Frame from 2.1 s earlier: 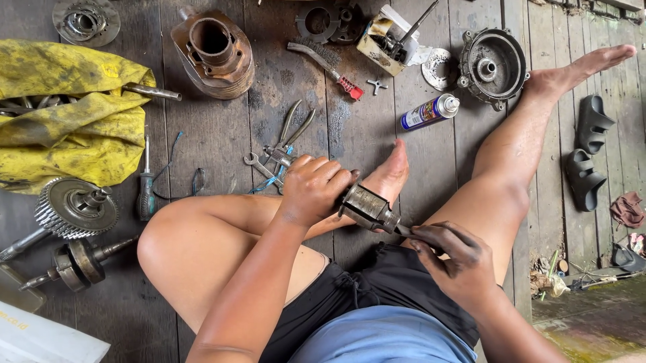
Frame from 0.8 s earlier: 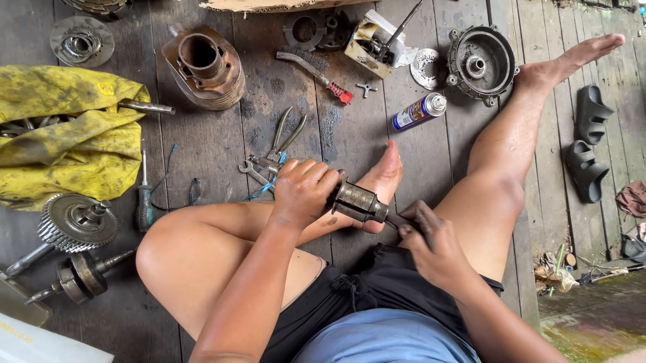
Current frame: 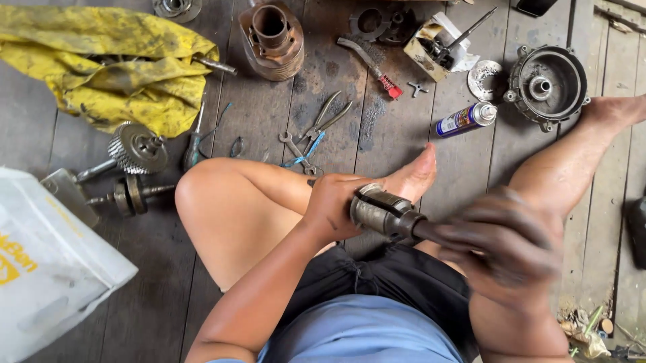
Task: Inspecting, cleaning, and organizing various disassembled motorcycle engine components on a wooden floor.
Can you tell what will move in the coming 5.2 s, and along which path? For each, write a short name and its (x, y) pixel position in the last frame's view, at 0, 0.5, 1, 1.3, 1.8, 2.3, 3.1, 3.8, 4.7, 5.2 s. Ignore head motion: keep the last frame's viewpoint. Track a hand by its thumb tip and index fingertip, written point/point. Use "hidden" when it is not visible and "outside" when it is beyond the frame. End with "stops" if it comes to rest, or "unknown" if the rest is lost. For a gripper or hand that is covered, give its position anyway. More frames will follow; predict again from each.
steel shaft with slotted cylindrical sleeve: (365, 206) (356, 224) (359, 227) (356, 226) (359, 238) (358, 228) (366, 222) (375, 217) (326, 119) (317, 119)
folded brown sandpaper strip: (444, 235) (441, 244) (495, 263) (436, 236) (481, 268) (461, 235) (475, 230) (455, 203) (407, 139) (386, 131)
left hand: (373, 215)/(373, 201) (364, 239)/(369, 208) (362, 225)/(363, 206) (357, 231)/(364, 207) (362, 238)/(365, 215) (358, 222)/(359, 209) (352, 214)/(364, 199) (372, 232)/(363, 229) (313, 124)/(321, 113) (310, 120)/(313, 117)
right hand: (432, 245)/(448, 230) (439, 265)/(449, 248) (473, 264)/(490, 247) (445, 260)/(462, 243) (466, 278)/(477, 254) (485, 257)/(479, 237) (503, 230)/(491, 237) (470, 204)/(469, 200) (421, 128)/(426, 134) (374, 159)/(398, 127)

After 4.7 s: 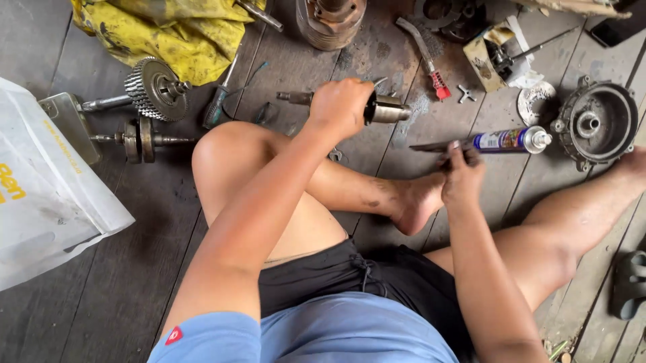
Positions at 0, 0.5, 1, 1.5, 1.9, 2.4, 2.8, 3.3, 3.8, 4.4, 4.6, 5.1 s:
steel shaft with slotted cylindrical sleeve: (363, 107) (350, 104) (328, 76) stops
folded brown sandpaper strip: (436, 147) (413, 134) stops
transmission shaft with stacked gears: (154, 90) (154, 90) (154, 90) (153, 98) (196, 96) (414, 112) (406, 141) (399, 143) (393, 147) (393, 142) (393, 145) (393, 148)
small open-ended wrench: (332, 153) (332, 153) (332, 153) (330, 129) (395, 155) (469, 158) (452, 157) (483, 161) (462, 131) (437, 153) (442, 154) (434, 154)
left hand: (349, 109)/(360, 99) (343, 103)/(346, 101) (87, 116)/(80, 82) (123, 115)/(118, 106) (161, 115)/(144, 105) (366, 117)/(361, 113) (367, 137)/(365, 138) (366, 146)/(357, 143) (359, 153)/(349, 147) (363, 151)/(355, 144) (363, 152)/(357, 144) (363, 155)/(354, 148)
right hand: (457, 139)/(460, 147) (397, 159)/(432, 132) (336, 156)/(343, 151) (344, 154)/(352, 143) (404, 174)/(401, 171) (457, 176)/(455, 166) (441, 180)/(439, 173) (452, 172)/(447, 165) (446, 146)/(441, 146) (427, 170)/(423, 166) (433, 167)/(427, 164) (431, 162)/(424, 166)

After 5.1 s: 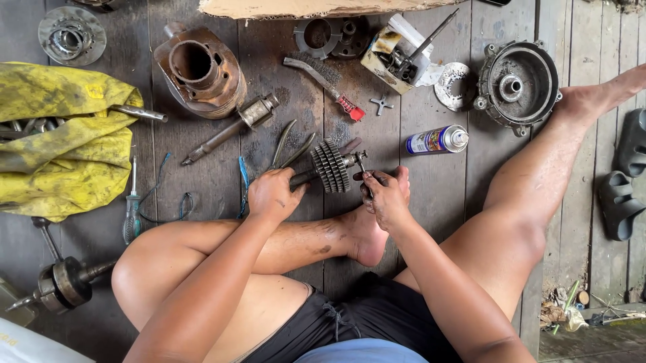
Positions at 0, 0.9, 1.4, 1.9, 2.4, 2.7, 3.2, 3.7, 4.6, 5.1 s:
transmission shaft with stacked gears: (330, 167) (334, 173) (337, 193) (345, 197) (332, 188) (331, 187) (333, 177) (333, 171) (341, 206) (354, 188)
small open-ended wrench: (363, 170) (361, 172) (359, 187) (362, 192) (360, 186) (358, 184) (367, 176) (379, 185) (399, 217) (381, 213)
left hand: (302, 187)/(292, 182) (349, 171)/(334, 148) (354, 214)/(330, 178) (351, 217)/(334, 179) (335, 211)/(315, 163) (325, 221)/(315, 207) (315, 192)/(311, 190) (309, 188)/(307, 179) (330, 242)/(317, 214) (337, 199)/(327, 194)
right hand: (368, 171)/(365, 175) (362, 177)/(362, 179) (364, 191)/(365, 190) (363, 195)/(364, 196) (360, 191)/(359, 191) (360, 188)/(356, 189) (367, 181)/(366, 178) (382, 196)/(375, 191) (387, 220)/(394, 213) (383, 213)/(378, 225)

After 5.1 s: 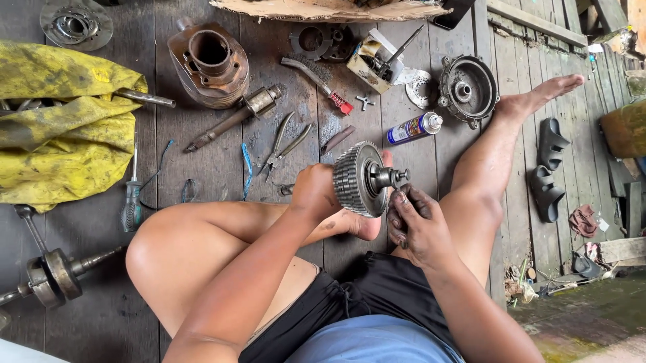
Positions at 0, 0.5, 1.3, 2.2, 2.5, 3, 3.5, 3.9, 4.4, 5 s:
transmission shaft with stacked gears: (358, 179) (350, 173) (330, 167) (324, 164) (324, 163) (324, 162) (326, 163) (327, 162) (325, 159) (325, 154)
small open-ended wrench: (398, 192) (386, 191) (357, 181) (364, 167) (365, 163) (350, 131) (344, 134) (343, 140) (343, 132) (343, 132)
left hand: (343, 190)/(332, 187) (328, 186)/(324, 181) (305, 172)/(304, 175) (302, 172)/(300, 174) (302, 169)/(300, 172) (304, 168)/(301, 169) (304, 167)/(301, 169) (304, 166)/(302, 168) (305, 162)/(305, 155) (303, 176)/(299, 159)
right hand: (399, 192)/(395, 203) (390, 195)/(381, 194) (359, 180)/(352, 181) (355, 191)/(353, 168) (358, 176)/(349, 157) (336, 109)/(333, 107) (331, 103)/(332, 105) (334, 108)/(337, 110) (361, 131)/(363, 127) (374, 163)/(377, 156)

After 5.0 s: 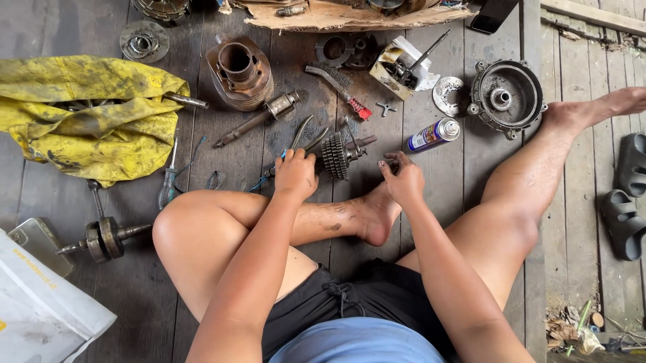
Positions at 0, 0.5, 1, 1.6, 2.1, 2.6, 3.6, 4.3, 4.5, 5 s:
transmission shaft with stacked gears: (335, 156) (332, 156) (338, 156) (335, 156) (286, 132) (141, 135) (135, 165) (140, 175) stops
small open-ended wrench: (352, 136) (352, 136) (352, 136) (370, 127) (409, 188) (390, 186) (382, 183) (373, 185) (364, 191) (326, 182)
left hand: (313, 175)/(310, 159) (298, 161)/(295, 147) (315, 171)/(314, 160) (313, 165)/(311, 168) (257, 145)/(261, 142) (122, 156)/(115, 151) (96, 178)/(89, 160) (100, 167)/(84, 143) (195, 138)/(177, 114) (302, 164)/(295, 163)
right hand: (381, 166)/(386, 160) (380, 165)/(383, 160) (368, 138)/(369, 136) (384, 136)/(385, 130) (422, 210)/(417, 193) (396, 201)/(391, 197) (388, 197)/(384, 195) (381, 199)/(376, 197) (370, 198)/(369, 194) (348, 172)/(352, 159)

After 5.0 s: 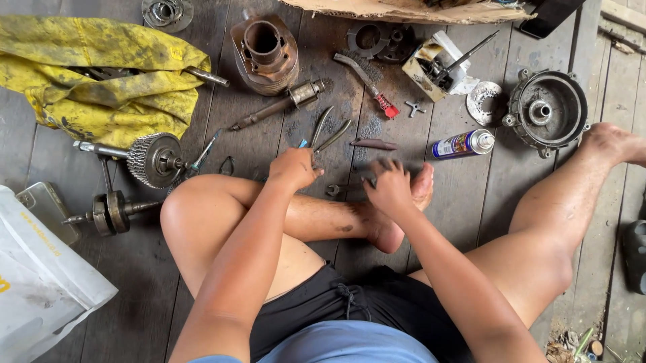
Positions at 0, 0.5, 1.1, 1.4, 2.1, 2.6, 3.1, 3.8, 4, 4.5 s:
folded brown sandpaper strip: (373, 144) (364, 155) (351, 159) (356, 180) (391, 207) (399, 184) (408, 160) (366, 124) (376, 118) (382, 134)
left hand: (317, 170)/(309, 168) (326, 169)/(317, 169) (356, 168)/(359, 157) (360, 167)/(359, 159) (334, 160)/(325, 152) (357, 229)/(346, 223) (364, 118)/(351, 113) (364, 149)/(355, 144) (364, 149)/(353, 152) (364, 158)/(357, 151)
right hand: (363, 182)/(369, 169) (372, 166)/(376, 160) (358, 176)/(367, 173) (359, 184)/(377, 165) (411, 180)/(413, 164) (403, 190)/(402, 183) (402, 146)/(400, 138) (356, 167)/(363, 160) (363, 165)/(365, 149) (367, 165)/(365, 154)

